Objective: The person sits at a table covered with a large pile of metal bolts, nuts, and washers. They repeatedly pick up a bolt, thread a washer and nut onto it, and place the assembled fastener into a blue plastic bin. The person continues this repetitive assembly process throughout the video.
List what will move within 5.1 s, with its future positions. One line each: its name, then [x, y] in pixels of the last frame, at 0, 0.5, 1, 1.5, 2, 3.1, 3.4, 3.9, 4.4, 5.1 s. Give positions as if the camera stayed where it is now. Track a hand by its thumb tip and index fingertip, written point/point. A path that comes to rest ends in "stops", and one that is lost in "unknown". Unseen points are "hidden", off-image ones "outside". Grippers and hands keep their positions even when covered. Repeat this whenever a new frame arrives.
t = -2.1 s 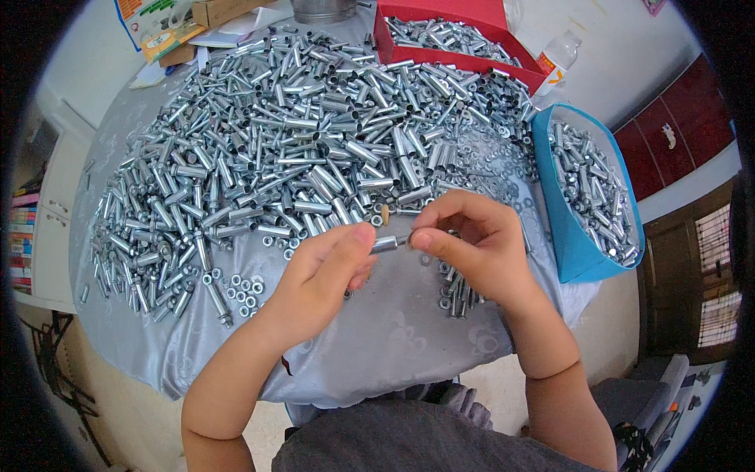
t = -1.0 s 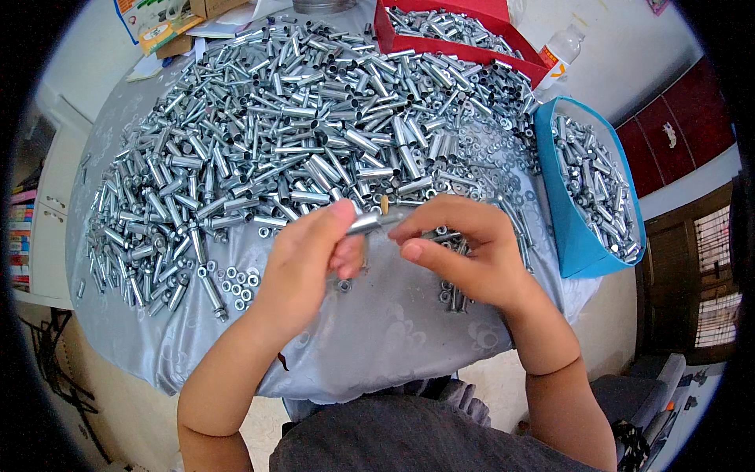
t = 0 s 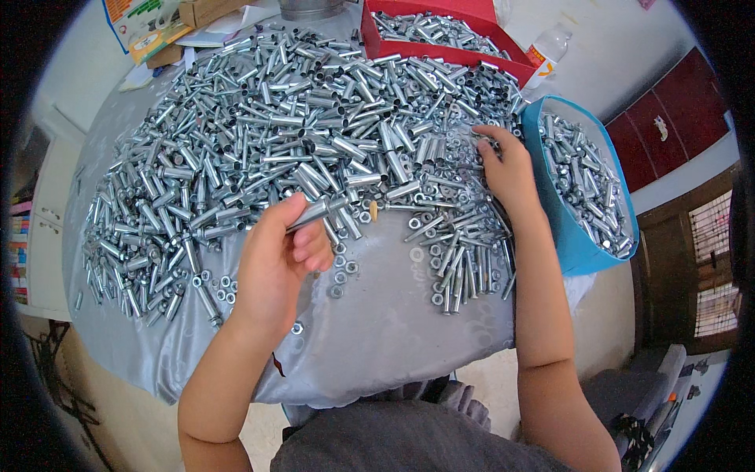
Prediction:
silver sleeve anchor bolt: [311, 212] [318, 218] [336, 226] [341, 231] [351, 238] [354, 237] [348, 232] [353, 234] [359, 235] [334, 221]
flat metal washer: [329, 205] [336, 214] [354, 222] [357, 227] [368, 237] [372, 234] [365, 229] [369, 232] [376, 233] [366, 224]
small lock washer: hidden hidden hidden hidden [414, 193] [390, 229] [390, 229] [390, 228] [385, 230] hidden
left hand: [292, 188]/[291, 245] [300, 193]/[298, 248] [319, 208]/[313, 255] [325, 212]/[319, 260] [337, 216]/[330, 263] [340, 215]/[334, 264] [331, 210]/[328, 261] [335, 208]/[328, 260] [342, 214]/[336, 260] [314, 197]/[314, 253]
right hand: [483, 143]/[480, 129] [466, 158]/[463, 136] [470, 163]/[474, 159] [467, 162]/[465, 149] [426, 200]/[423, 193] [400, 242]/[388, 224] [404, 284]/[396, 271] [396, 239]/[396, 223] [394, 234]/[395, 218] [369, 279]/[357, 261]

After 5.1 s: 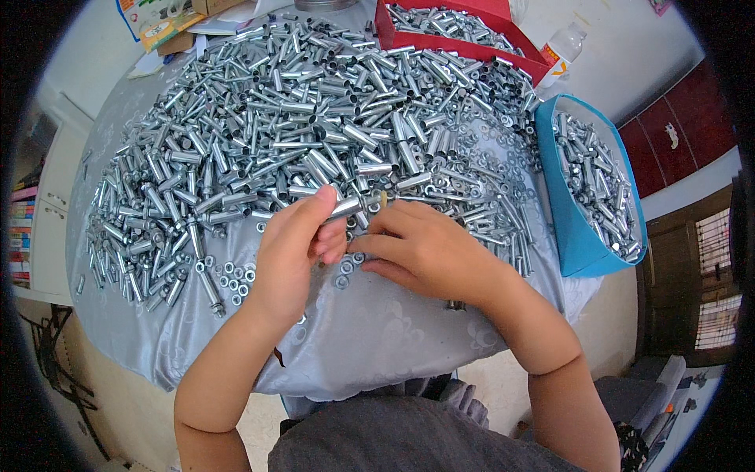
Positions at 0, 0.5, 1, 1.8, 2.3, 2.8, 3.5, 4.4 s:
silver sleeve anchor bolt: [342, 209] [351, 212] [352, 208] [366, 220] [374, 233] [382, 245] [365, 214] [378, 226]
flat metal washer: [375, 213] [369, 207] [369, 204] [383, 221] [394, 233] [402, 248] [382, 214] [394, 224]
silver hex nut: [357, 258] [357, 258] [363, 253] [393, 225] [410, 234] [418, 252] [398, 213] [409, 225]
left hand: [323, 184]/[320, 241] [334, 190]/[331, 242] [334, 187]/[331, 239] [352, 198]/[353, 243] [359, 206]/[356, 253] [372, 212]/[359, 265] [347, 194]/[351, 247] [359, 204]/[368, 253]
right hand: [375, 271]/[364, 252] [375, 276]/[367, 258] [384, 257]/[372, 241] [402, 240]/[389, 211] [419, 232]/[402, 215] [425, 255]/[405, 230] [403, 231]/[393, 207] [400, 241]/[403, 214]

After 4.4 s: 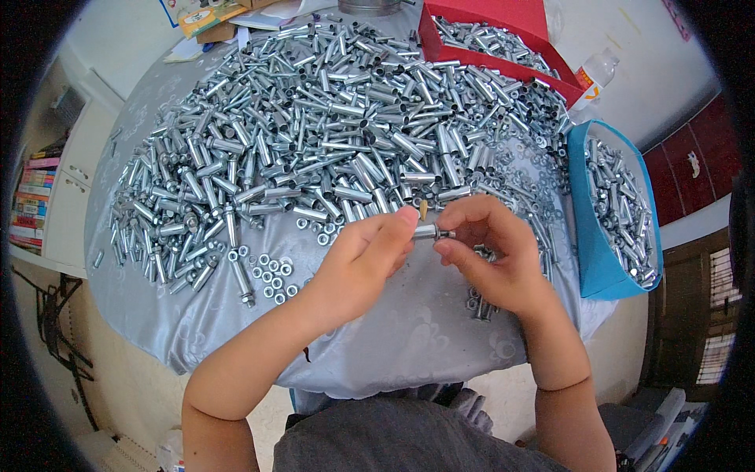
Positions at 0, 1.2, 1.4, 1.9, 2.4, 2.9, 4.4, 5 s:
silver sleeve anchor bolt: [421, 232] [422, 233] [422, 233] [424, 238] [424, 241] [431, 246] [426, 248] [256, 114]
left hand: [406, 210]/[407, 257] [408, 212]/[412, 253] [408, 214]/[411, 251] [409, 216]/[407, 260] [408, 220]/[409, 260] [416, 226]/[416, 266] [436, 257]/[420, 253] [246, 117]/[299, 148]
right hand: [439, 249]/[445, 224] [443, 255]/[444, 224] [445, 262]/[442, 232] [449, 256]/[451, 225] [446, 262]/[446, 229] [444, 265]/[440, 235] [451, 243]/[458, 256] [510, 168]/[490, 200]

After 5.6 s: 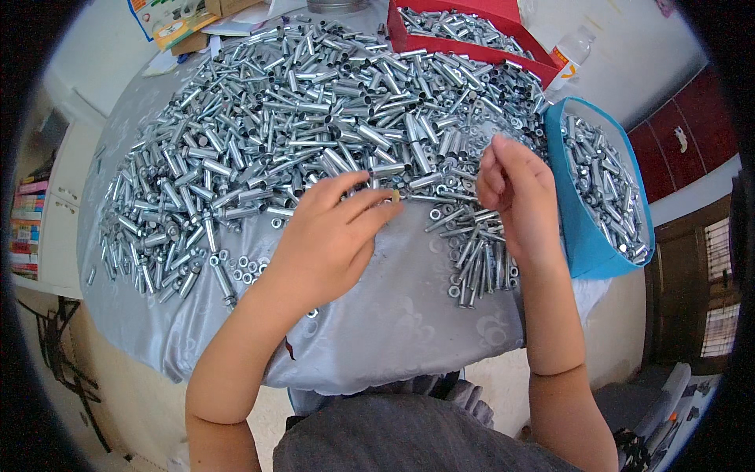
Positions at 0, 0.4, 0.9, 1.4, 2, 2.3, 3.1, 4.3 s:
silver sleeve anchor bolt: hidden hidden hidden hidden hidden hidden [341, 184] [379, 212]
left hand: [368, 230]/[391, 210] [381, 241]/[392, 225] [416, 278]/[431, 241] [416, 266]/[425, 243] [404, 243]/[405, 233] [362, 183]/[353, 163] [369, 182]/[364, 165] [400, 212]/[394, 188]
right hand: [503, 137]/[486, 166] [529, 125]/[512, 145] [509, 128]/[502, 127] [531, 123]/[521, 121] [497, 128]/[496, 123] [468, 147]/[461, 133] [423, 161]/[426, 147] [386, 237]/[377, 206]

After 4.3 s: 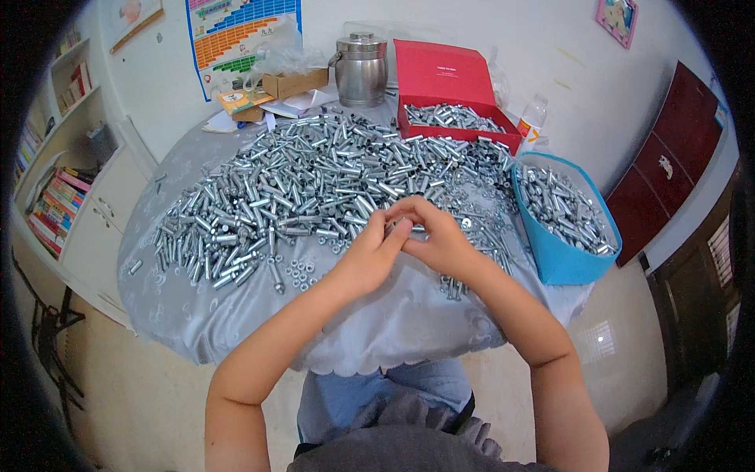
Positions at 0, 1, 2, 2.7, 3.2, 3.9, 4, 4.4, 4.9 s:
silver sleeve anchor bolt: [392, 227] [367, 249] [378, 258] [374, 259] [370, 254] [367, 249] [367, 248] [365, 246] hidden
flat metal washer: hidden [427, 255] [427, 255] [404, 251] [399, 256] hidden hidden hidden hidden
left hand: [404, 224]/[401, 218] [386, 244]/[383, 245] [397, 254]/[393, 255] [396, 254]/[395, 257] [391, 251]/[390, 255] [369, 225]/[376, 236] [365, 223]/[372, 236] [372, 230]/[379, 243] [377, 232]/[384, 248]
right hand: [396, 240]/[390, 220] [439, 261]/[435, 250] [437, 260]/[438, 250] [411, 255]/[408, 244] [405, 262]/[407, 249] [403, 258]/[396, 246] [402, 261]/[393, 251] [400, 259]/[397, 250] [400, 266]/[400, 255]

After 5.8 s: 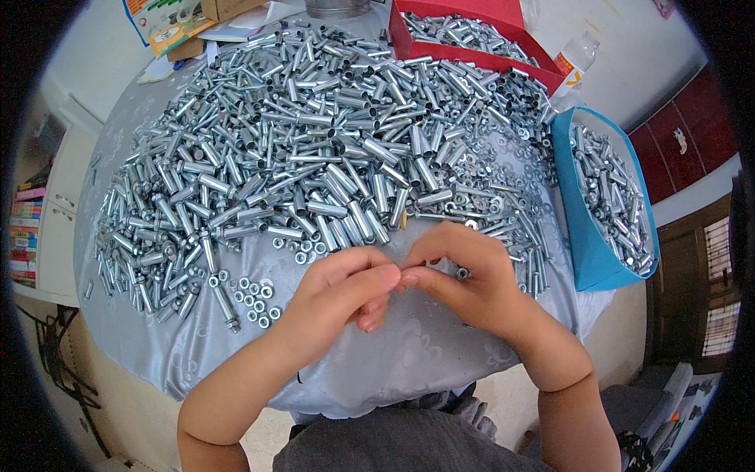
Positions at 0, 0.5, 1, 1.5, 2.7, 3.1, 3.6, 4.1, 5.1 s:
silver sleeve anchor bolt: hidden [367, 280] [340, 251] [322, 253] [370, 275] [373, 274] [371, 279] [366, 280] [375, 287]
flat metal washer: hidden hidden hidden [334, 244] hidden hidden hidden [377, 280] [386, 287]
silver hex nut: hidden hidden hidden hidden [392, 262] [393, 267] [390, 273] [390, 278] [393, 287]
left hand: [392, 272]/[400, 286] [401, 270]/[413, 280] [342, 225]/[353, 247] [324, 222]/[341, 249] [375, 255]/[380, 275] [374, 255]/[379, 272] [374, 255]/[383, 263] [354, 233]/[372, 253] [368, 245]/[377, 259]
right hand: [410, 281]/[410, 264] [408, 284]/[404, 263] [413, 280]/[415, 250] [450, 239]/[446, 222] [404, 278]/[397, 248] [405, 278]/[395, 251] [405, 285]/[395, 258] [392, 293]/[400, 273] [397, 301]/[403, 286]

